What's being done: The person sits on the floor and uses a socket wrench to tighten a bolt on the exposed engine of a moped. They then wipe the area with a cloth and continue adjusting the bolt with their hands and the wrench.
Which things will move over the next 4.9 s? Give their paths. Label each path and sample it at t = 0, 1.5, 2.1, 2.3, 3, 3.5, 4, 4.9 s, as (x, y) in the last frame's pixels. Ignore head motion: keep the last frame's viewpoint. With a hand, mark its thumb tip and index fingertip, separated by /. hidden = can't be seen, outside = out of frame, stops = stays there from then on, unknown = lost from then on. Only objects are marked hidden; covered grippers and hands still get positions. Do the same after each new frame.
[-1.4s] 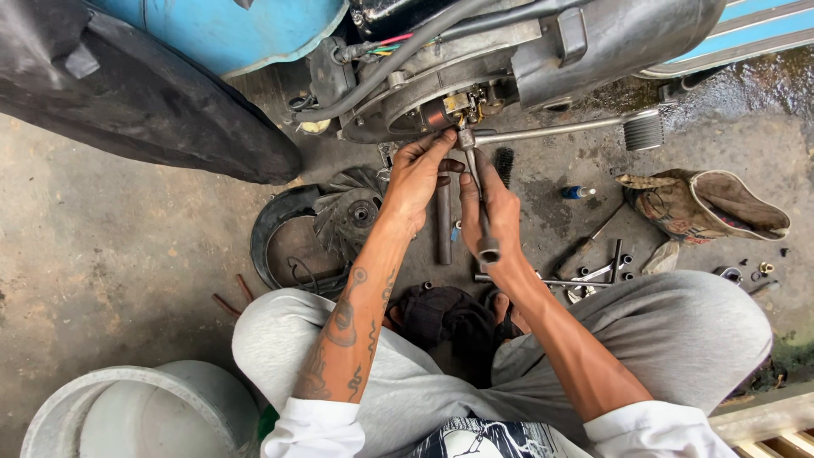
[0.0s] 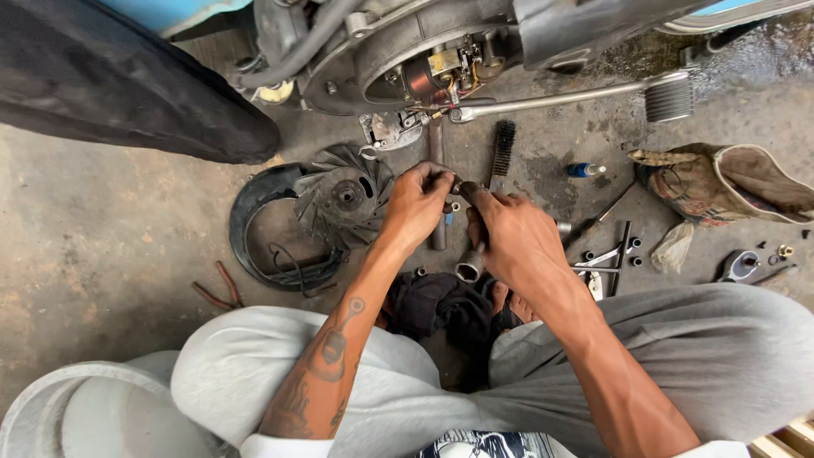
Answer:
metal socket wrench: (473, 235) (547, 194) (540, 195) (541, 197) (524, 186) (518, 180) (503, 182) (483, 191)
left hand: (449, 178)/(454, 182) (458, 107)/(470, 118) (449, 113)/(473, 115) (445, 102)/(466, 131) (453, 110)/(464, 130) (445, 108)/(466, 118) (447, 114)/(449, 113) (448, 100)/(456, 109)
right hand: (475, 227)/(475, 208) (516, 170)/(525, 200) (512, 174)/(518, 201) (510, 175)/(520, 203) (505, 175)/(510, 201) (500, 171)/(491, 151) (490, 174)/(482, 153) (471, 178)/(464, 159)

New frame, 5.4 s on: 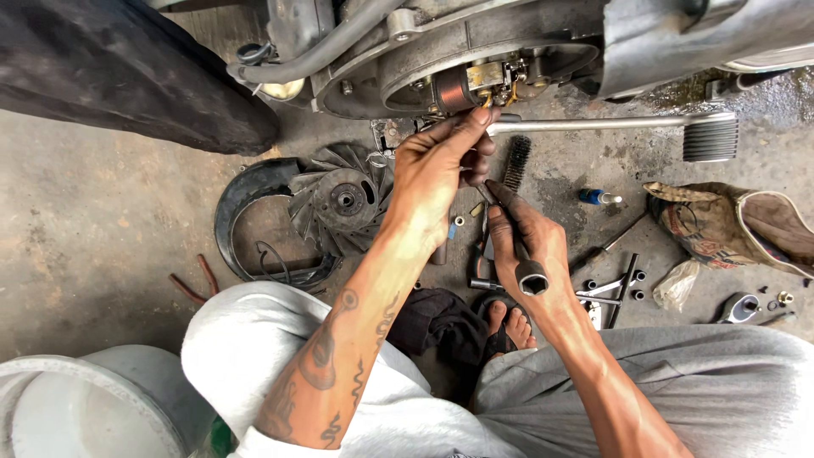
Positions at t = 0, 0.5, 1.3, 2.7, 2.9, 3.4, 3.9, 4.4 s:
metal socket wrench: (511, 234) (499, 247) (510, 285) (550, 371) stops
left hand: (491, 113)/(495, 125) (486, 198)/(471, 211) (455, 292)/(439, 277) (438, 270)/(427, 248) (453, 297)/(444, 258) (467, 297)/(475, 295) (486, 287)/(486, 281) (467, 288)/(467, 284)
right hand: (498, 210)/(490, 185) (477, 262)/(488, 222) (502, 297)/(507, 293) (466, 238)/(481, 230) (464, 271)/(476, 256) (480, 329)/(487, 323) (480, 314)/(500, 300) (473, 302)/(485, 307)

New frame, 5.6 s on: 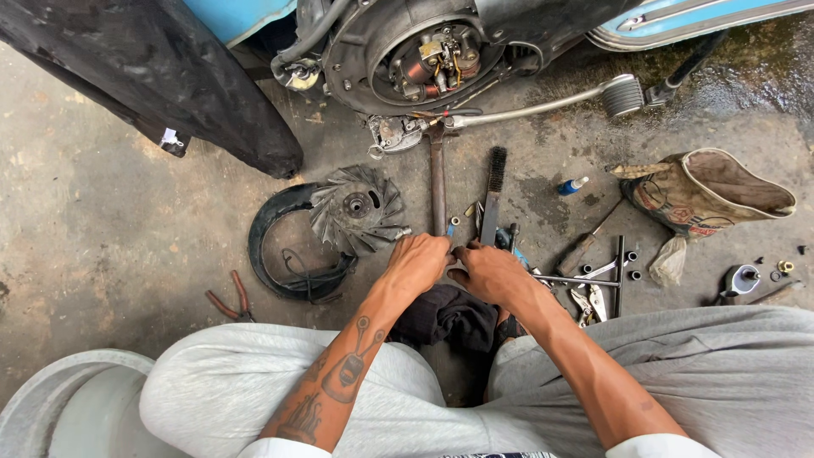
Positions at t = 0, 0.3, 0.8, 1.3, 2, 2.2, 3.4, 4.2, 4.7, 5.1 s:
dark cloth rag: (448, 317) (448, 317) (448, 317) (448, 317) (448, 317) (448, 317) (448, 317) (431, 312) (468, 228) (461, 253)
left hand: (442, 256)/(440, 261) (433, 268)/(429, 269) (436, 271)/(427, 266) (430, 274)/(422, 268) (429, 277)/(421, 270) (429, 279)/(422, 269) (426, 277)/(422, 270) (425, 263)/(423, 262) (443, 200)/(454, 198) (454, 218)/(463, 211)
right hand: (457, 273)/(460, 261) (458, 279)/(460, 265) (458, 283)/(459, 269) (457, 285)/(459, 270) (455, 288)/(461, 274) (456, 287)/(461, 274) (453, 293)/(460, 282) (438, 301)/(443, 295) (488, 203)/(483, 217) (482, 213)/(476, 198)

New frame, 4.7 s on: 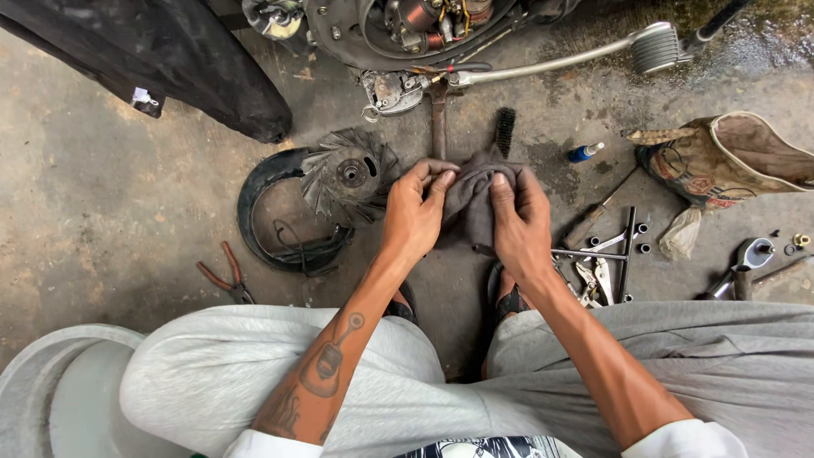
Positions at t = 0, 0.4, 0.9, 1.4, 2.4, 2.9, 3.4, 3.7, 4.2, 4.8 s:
dark cloth rag: (473, 201) (465, 228) (462, 225) (453, 232) (447, 235) (449, 242) (451, 240) (434, 243) (434, 246) (398, 294)
left hand: (446, 169)/(459, 167) (457, 189)/(467, 181) (449, 196)/(460, 189) (444, 200)/(447, 190) (452, 183)/(457, 190) (460, 193)/(466, 186) (442, 174)/(456, 175) (444, 167)/(448, 169) (434, 194)/(435, 195) (386, 276)/(381, 279)
right hand: (497, 173)/(490, 188) (489, 183)/(483, 167) (473, 184)/(495, 170) (460, 197)/(461, 192) (456, 198)/(464, 195) (472, 202)/(474, 192) (464, 199)/(458, 192) (485, 266)/(491, 242) (498, 188)/(498, 177) (424, 270)/(428, 267)

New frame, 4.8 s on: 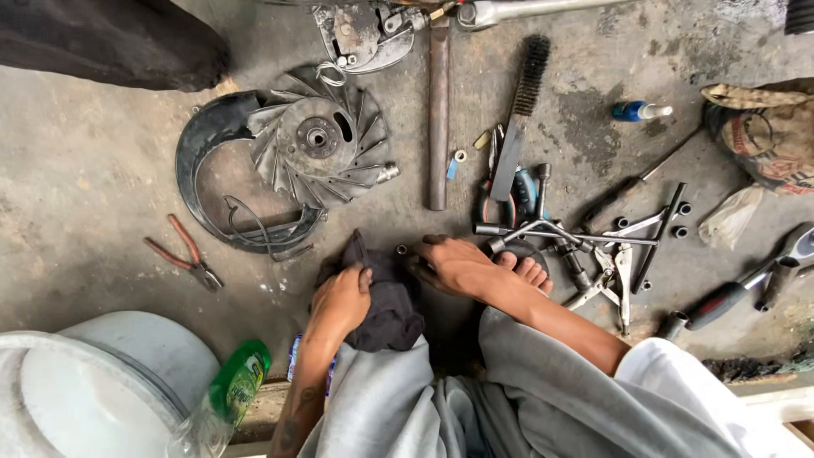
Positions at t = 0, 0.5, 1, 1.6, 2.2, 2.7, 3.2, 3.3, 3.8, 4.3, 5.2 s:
steel hex nut: (402, 251) (415, 237) (437, 215) (443, 272) (444, 261) (444, 267) (444, 270) (443, 272) (447, 151) (463, 6) outside
small metal washer: (459, 155) (456, 161) (435, 220) (440, 283) (441, 273) (437, 275) (437, 281) (436, 284) (445, 157) (456, 1) outside
left hand: (365, 272)/(360, 268) (414, 222)/(408, 219) (421, 224)/(426, 205) (427, 273)/(432, 262) (432, 263)/(431, 249) (427, 267)/(432, 255) (425, 275)/(428, 264) (426, 273)/(426, 266) (425, 186)/(431, 145) (420, 89)/(430, 28) (416, 70)/(422, 6)
right hand: (411, 268)/(416, 259) (459, 175)/(468, 156) (430, 232)/(438, 212) (423, 300)/(425, 265) (444, 274)/(442, 251) (443, 278)/(450, 259) (448, 283)/(449, 266) (448, 281)/(449, 266) (457, 163)/(474, 152) (456, 28)/(483, 9) (452, 3)/outside

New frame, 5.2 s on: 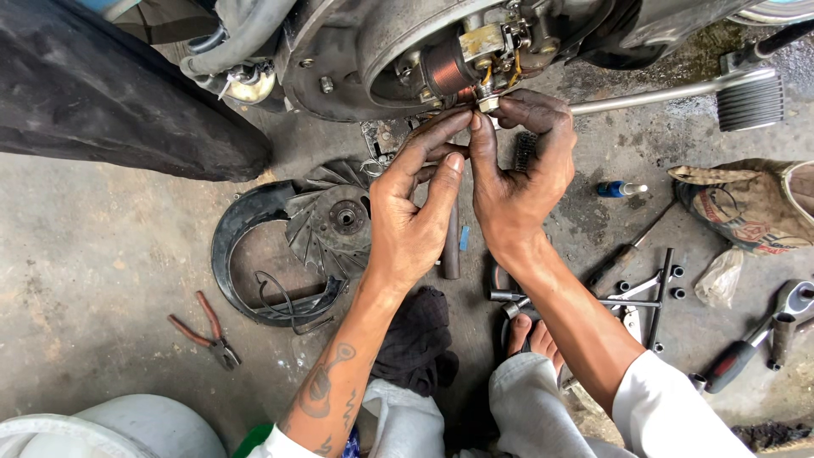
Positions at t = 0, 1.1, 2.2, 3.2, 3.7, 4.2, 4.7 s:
left hand: (458, 158)/(462, 117) (467, 150)/(473, 113) (478, 123)/(475, 109) (482, 126)/(472, 102) (481, 122)/(476, 104) (480, 122)/(478, 100) (477, 123)/(470, 99)
right hand: (484, 115)/(505, 110) (498, 116)/(507, 111) (499, 111)/(501, 97) (509, 122)/(526, 92) (503, 113)/(503, 95) (502, 114)/(507, 97) (499, 120)/(505, 99)

